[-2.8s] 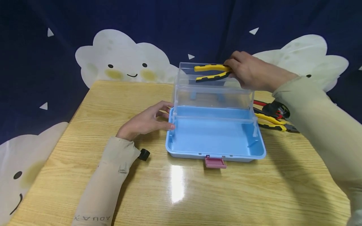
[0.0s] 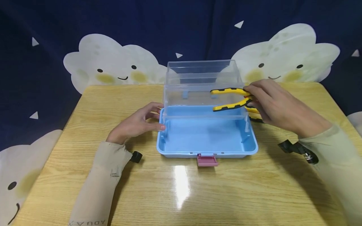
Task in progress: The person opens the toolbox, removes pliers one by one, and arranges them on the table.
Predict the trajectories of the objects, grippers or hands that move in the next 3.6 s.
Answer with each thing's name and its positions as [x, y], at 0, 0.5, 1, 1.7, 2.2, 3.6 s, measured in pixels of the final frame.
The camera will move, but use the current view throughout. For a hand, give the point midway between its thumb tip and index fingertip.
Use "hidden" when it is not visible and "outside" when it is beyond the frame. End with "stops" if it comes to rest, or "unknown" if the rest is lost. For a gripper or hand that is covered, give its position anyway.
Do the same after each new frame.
yellow and black pliers: [236, 99] [247, 105] [259, 109] [270, 113] [273, 115] [270, 130]
right hand: [248, 96] [260, 103] [273, 107] [284, 111] [288, 114] [280, 130]

